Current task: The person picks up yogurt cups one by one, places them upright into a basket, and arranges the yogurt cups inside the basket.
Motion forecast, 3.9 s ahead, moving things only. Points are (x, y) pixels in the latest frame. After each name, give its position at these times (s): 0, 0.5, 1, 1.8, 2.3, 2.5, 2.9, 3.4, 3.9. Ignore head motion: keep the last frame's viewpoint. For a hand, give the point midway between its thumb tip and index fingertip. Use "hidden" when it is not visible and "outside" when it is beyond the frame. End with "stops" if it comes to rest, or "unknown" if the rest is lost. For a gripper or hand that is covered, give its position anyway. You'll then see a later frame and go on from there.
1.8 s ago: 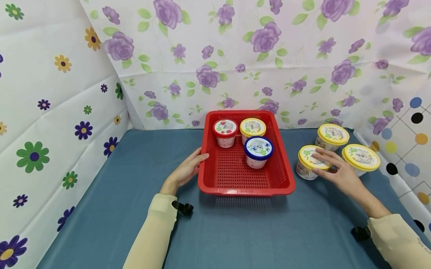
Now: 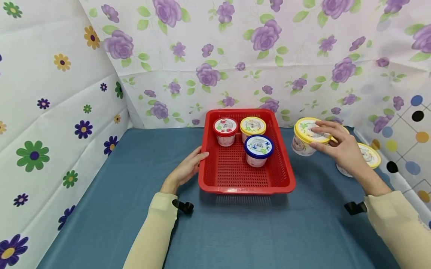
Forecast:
yogurt cup with yellow lid: (310, 136) (299, 124) (288, 119) (269, 114) (259, 115) (254, 113) (242, 115) (234, 120) (227, 128)
right hand: (308, 136) (298, 124) (286, 118) (268, 114) (256, 114) (251, 113) (240, 115) (231, 119) (225, 125)

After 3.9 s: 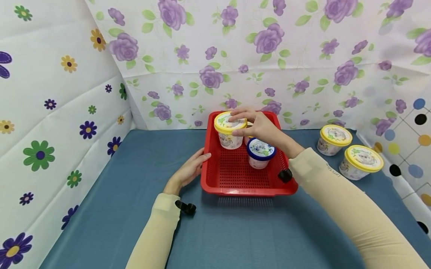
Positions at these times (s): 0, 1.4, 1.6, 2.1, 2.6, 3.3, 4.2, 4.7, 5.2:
yogurt cup with yellow lid: (230, 129) (227, 150) stops
right hand: (228, 127) (222, 148) (222, 150) (223, 156) (229, 157) (228, 156) (228, 155) stops

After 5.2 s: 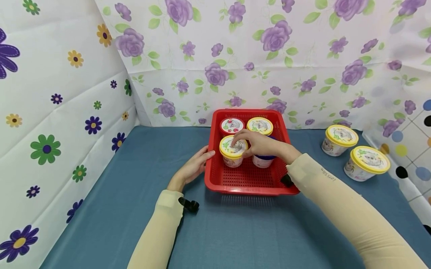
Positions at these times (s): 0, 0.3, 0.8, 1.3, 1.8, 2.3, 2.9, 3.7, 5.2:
right hand: (234, 151) (235, 145) (236, 139) (242, 131) (248, 129) (256, 126) (265, 123) (290, 123) (328, 125)

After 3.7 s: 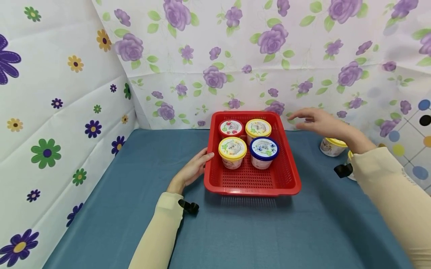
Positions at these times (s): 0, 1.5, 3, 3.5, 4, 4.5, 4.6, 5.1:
yogurt cup with yellow lid: (352, 166) (352, 166) (352, 166) (352, 166) (352, 166) (365, 163) stops
right hand: (287, 124) (325, 126) (354, 135) (361, 144) (359, 154) (357, 158) stops

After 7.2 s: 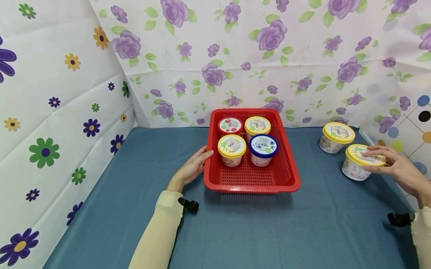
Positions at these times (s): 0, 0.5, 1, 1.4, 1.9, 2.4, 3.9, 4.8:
yogurt cup with yellow lid: (362, 161) (359, 158) (341, 140) (322, 130) (306, 125) (273, 127) (234, 159) (236, 167)
right hand: (354, 157) (353, 154) (339, 140) (321, 131) (305, 126) (274, 128) (234, 158) (232, 166)

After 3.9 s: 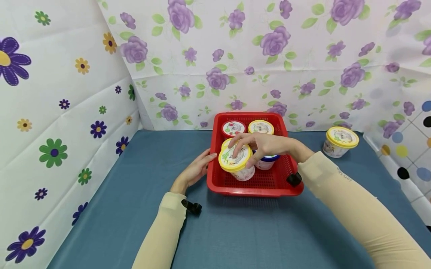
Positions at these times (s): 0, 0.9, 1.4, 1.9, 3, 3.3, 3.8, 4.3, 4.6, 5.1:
yogurt cup with yellow lid: (238, 161) (239, 169) (241, 170) (238, 172) (244, 173) (246, 173) (246, 173) (240, 173) (237, 173) (235, 173)
right hand: (237, 161) (235, 169) (236, 171) (235, 171) (246, 173) (246, 173) (251, 172) (245, 172) (242, 172) (240, 172)

